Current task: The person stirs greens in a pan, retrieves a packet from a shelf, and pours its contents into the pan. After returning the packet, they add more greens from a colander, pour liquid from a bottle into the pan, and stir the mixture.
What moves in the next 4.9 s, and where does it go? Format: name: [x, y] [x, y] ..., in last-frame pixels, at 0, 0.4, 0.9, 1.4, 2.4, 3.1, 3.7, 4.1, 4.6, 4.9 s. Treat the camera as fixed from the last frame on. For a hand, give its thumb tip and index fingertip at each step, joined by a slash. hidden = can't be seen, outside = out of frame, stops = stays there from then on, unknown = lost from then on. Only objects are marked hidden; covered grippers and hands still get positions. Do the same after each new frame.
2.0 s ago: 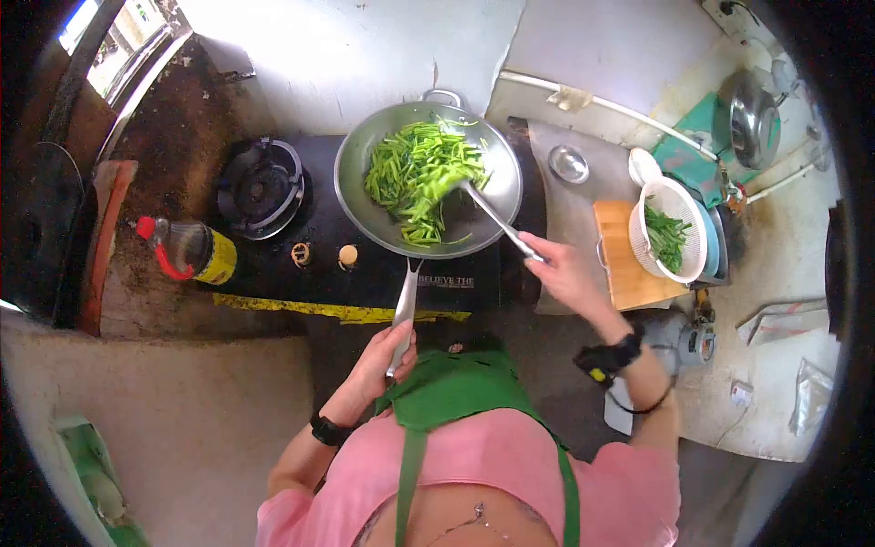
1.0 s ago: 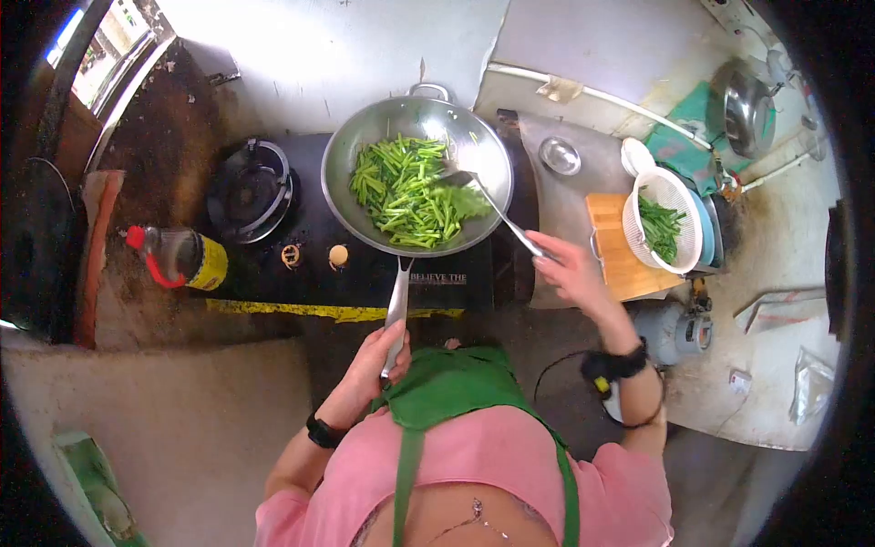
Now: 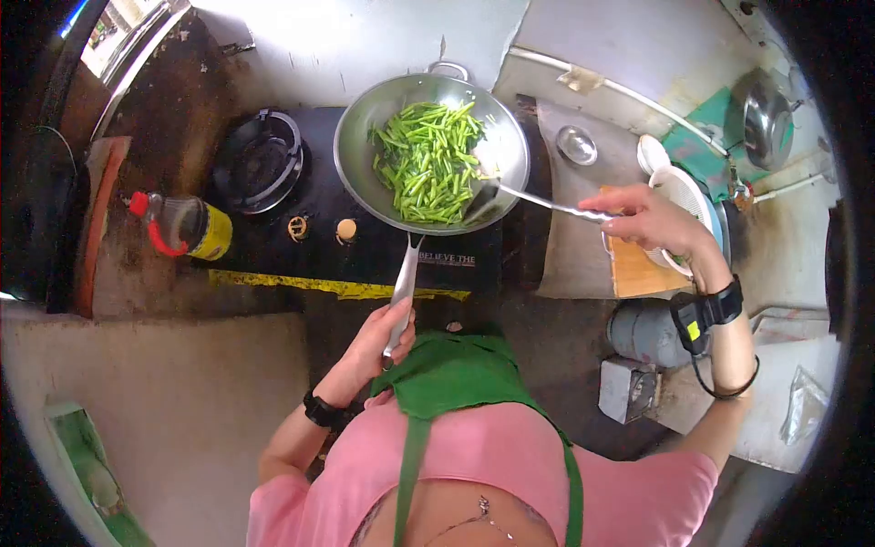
metal spatula: [533, 200] [426, 165] [478, 143] [499, 183] [488, 218] stops
white plastic colander: [684, 212] [684, 212] [684, 212] [684, 212] [678, 221] [623, 118] [484, 57] [446, 55] [472, 36] [488, 24]
chopped leafy greens: [674, 226] [674, 226] [674, 226] [674, 226] [670, 226] [614, 133] [493, 79] [462, 120] [474, 159] [474, 159]
left hand: [406, 300]/[409, 320] [407, 299]/[409, 319] [406, 299]/[409, 319] [404, 300]/[411, 320] [393, 302]/[394, 313] [399, 242]/[384, 221] [428, 112]/[402, 94] [430, 114]/[408, 100] [408, 141]/[413, 128] [422, 114]/[427, 104]
right hand: [603, 229]/[580, 206] [473, 209]/[460, 187] [510, 184]/[505, 162] [534, 235]/[526, 205] [695, 266]/[679, 266] [666, 178]/[660, 177] [549, 98]/[562, 71] [527, 109]/[544, 49] [571, 92]/[595, 33] [592, 85]/[607, 32]

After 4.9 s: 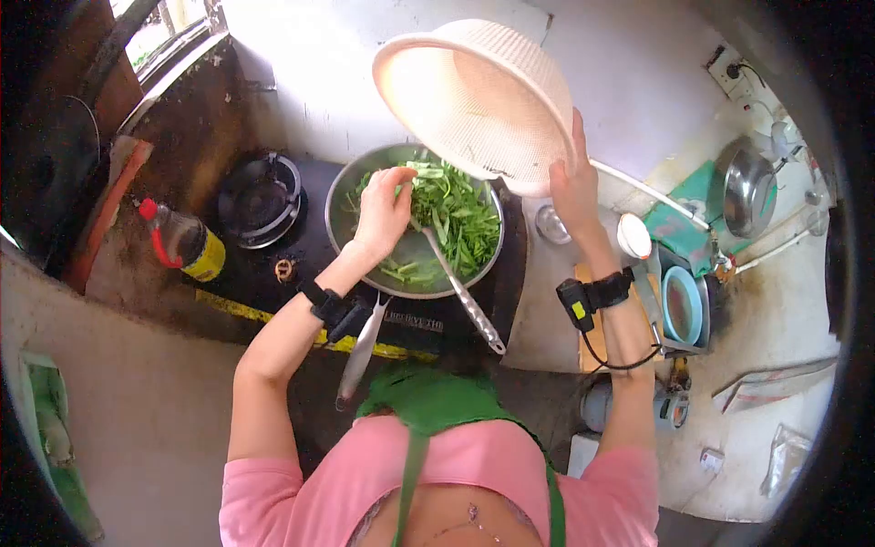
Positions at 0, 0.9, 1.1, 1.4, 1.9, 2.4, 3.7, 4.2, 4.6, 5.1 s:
white plastic colander: [476, 104] [428, 170] [442, 109] [513, 86] [701, 319] [604, 527] outside hidden hidden hidden
left hand: [405, 184]/[411, 176] [434, 186]/[436, 178] [419, 187]/[421, 179] [455, 178]/[457, 184] [627, 311]/[622, 270] [590, 473]/[584, 462] [493, 491]/[480, 483] [404, 484]/[398, 483] [335, 356]/[365, 366] [412, 356]/[402, 358]
right hand: [560, 166]/[579, 114] [519, 183]/[509, 133] [530, 156]/[546, 94] [585, 170]/[613, 116] [673, 381]/[674, 367] [552, 508]/[563, 504] outside [528, 421]/[551, 401] [451, 327]/[463, 294] [482, 308]/[489, 300]

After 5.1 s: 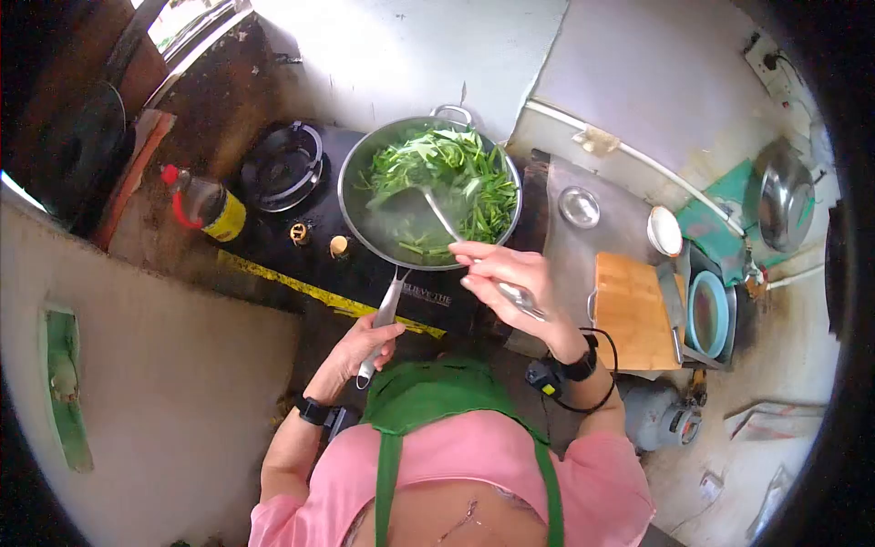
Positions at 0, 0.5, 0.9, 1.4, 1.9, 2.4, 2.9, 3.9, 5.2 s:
metal spatula: [457, 238] [486, 175] [473, 216] [451, 167] [496, 239] [510, 210] [505, 246] [503, 222] [436, 212]
chopped leafy greens: [443, 178] [426, 184] [420, 187] [419, 189] [426, 187] [427, 192] [424, 189] stops
right hand: [466, 282]/[474, 275] [480, 186]/[477, 186] [482, 256]/[484, 258] [446, 194]/[448, 194] [500, 283]/[507, 283] [510, 229]/[503, 228] [513, 278]/[518, 279] [501, 246]/[504, 250] [435, 233]/[441, 237]

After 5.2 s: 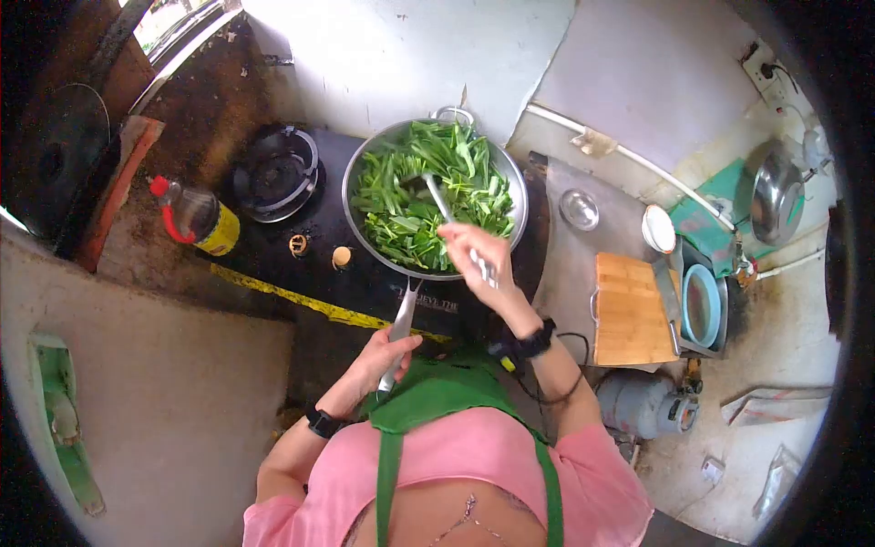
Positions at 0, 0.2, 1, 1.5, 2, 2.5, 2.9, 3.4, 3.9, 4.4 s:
metal spatula: [450, 222] [450, 219] [463, 198] [456, 161] [448, 160] [442, 208] [451, 208] [499, 231] [465, 257] [473, 242]
chopped leafy greens: [429, 191] [430, 192] [420, 204] [414, 200] [414, 205] [421, 204] [420, 200] [420, 207] stops
right hand: [454, 244]/[459, 249] [449, 245]/[456, 247] [458, 213]/[461, 212] [443, 175]/[449, 177] [449, 170]/[443, 162] [452, 234]/[455, 236] [457, 229]/[457, 227] [512, 266]/[513, 269] [473, 279]/[476, 280] [486, 254]/[478, 252]

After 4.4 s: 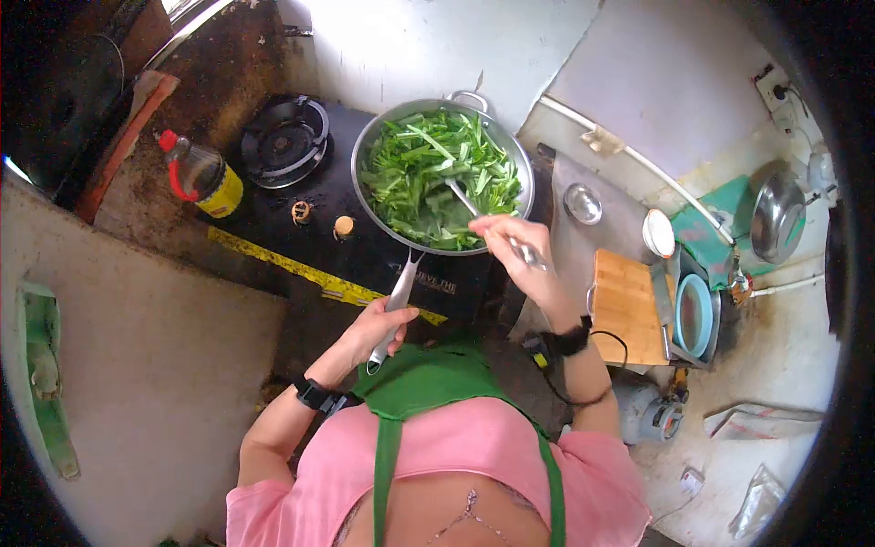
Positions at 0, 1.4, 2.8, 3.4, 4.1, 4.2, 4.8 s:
metal spatula: [481, 216] [463, 176] [528, 225] [521, 217] [514, 219] [502, 204] [481, 201]
chopped leafy greens: [437, 175] [436, 177] [445, 173] [468, 171] [465, 174] [455, 176] [409, 167]
left hand: [417, 311]/[408, 313] [416, 311]/[406, 314] [415, 310]/[404, 315] [414, 310]/[402, 314] [407, 309]/[394, 315] [399, 308]/[388, 312] [385, 304]/[377, 303]
right hand: [494, 229]/[485, 227] [479, 195]/[472, 198] [544, 248]/[540, 257] [533, 233]/[533, 240] [514, 230]/[510, 227] [505, 220]/[500, 215] [488, 207]/[479, 210]

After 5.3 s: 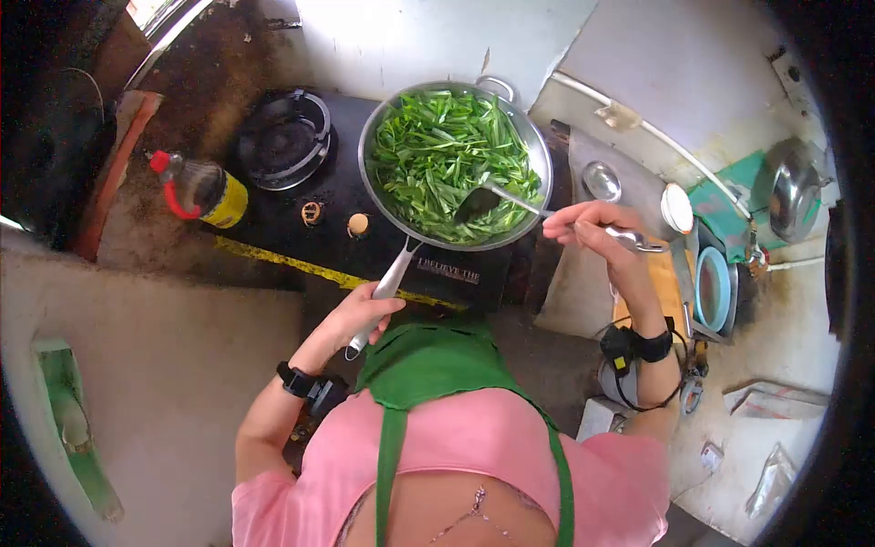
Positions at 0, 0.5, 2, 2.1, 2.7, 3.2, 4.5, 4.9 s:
metal spatula: [541, 213] [474, 201] [466, 153] [464, 179] [494, 172] [534, 129] [503, 124] [462, 140]
chopped leafy greens: [448, 161] [459, 154] [445, 162] [452, 163] [449, 165] [449, 159] [443, 173] [440, 178]
right hand: [573, 224]/[562, 233] [503, 216]/[497, 222] [483, 167]/[475, 170] [480, 187]/[473, 192] [500, 193]/[495, 198] [513, 122]/[524, 129] [498, 131]/[496, 123] [478, 140]/[467, 137]

